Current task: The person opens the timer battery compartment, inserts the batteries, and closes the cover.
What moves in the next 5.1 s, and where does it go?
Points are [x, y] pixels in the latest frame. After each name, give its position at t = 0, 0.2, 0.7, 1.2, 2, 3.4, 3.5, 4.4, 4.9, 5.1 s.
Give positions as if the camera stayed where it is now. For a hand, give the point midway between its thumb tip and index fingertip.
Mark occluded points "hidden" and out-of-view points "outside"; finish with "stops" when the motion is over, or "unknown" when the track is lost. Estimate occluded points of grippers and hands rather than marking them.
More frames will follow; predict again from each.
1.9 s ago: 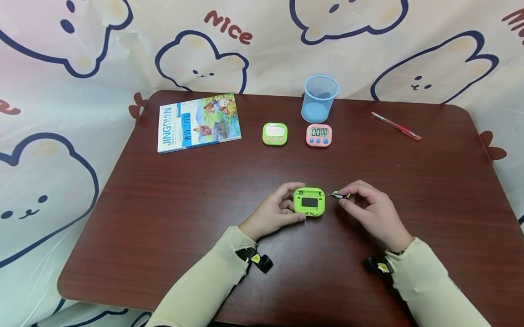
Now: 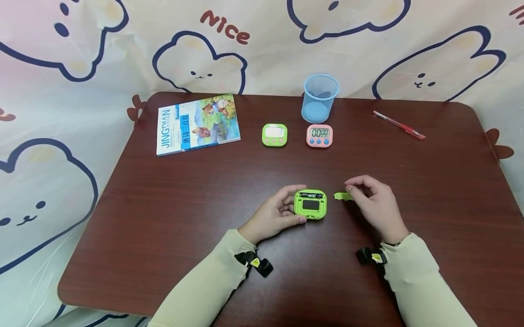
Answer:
green digital timer: [310, 204] [310, 204] [310, 204] [310, 205] [309, 201] [301, 203] [301, 202] [299, 201] [306, 196] [305, 197]
green battery cover: [343, 196] [342, 196] [338, 197] [323, 192] [309, 192] [301, 193] [301, 193] [299, 191] hidden hidden
left hand: [301, 203] [301, 203] [301, 203] [301, 203] [300, 200] [294, 191] [293, 192] [290, 189] [294, 193] [296, 196]
right hand: [340, 187] [343, 192] [340, 201] [326, 194] [310, 188] [302, 191] [301, 191] [291, 201] [298, 198] [298, 197]

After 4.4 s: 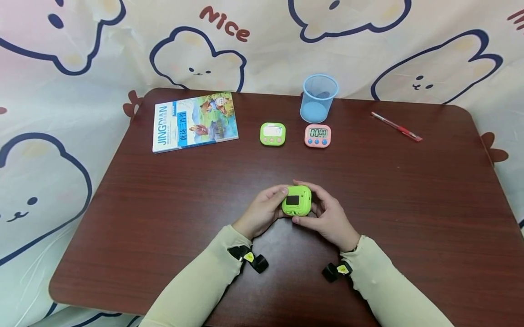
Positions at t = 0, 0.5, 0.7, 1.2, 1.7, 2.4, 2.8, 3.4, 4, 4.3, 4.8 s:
green digital timer: [297, 201] [303, 196] [303, 196] [302, 196] [300, 192] [300, 185] [302, 182] [301, 187] [300, 184] [304, 182] [343, 166]
left hand: [288, 189] [292, 193] [294, 195] [290, 194] [287, 190] [280, 182] [283, 188] [286, 186] [282, 188] [289, 183] [327, 164]
right hand: [289, 201] [296, 197] [296, 197] [297, 196] [302, 193] [309, 191] [309, 188] [304, 189] [308, 189] [309, 186] [348, 171]

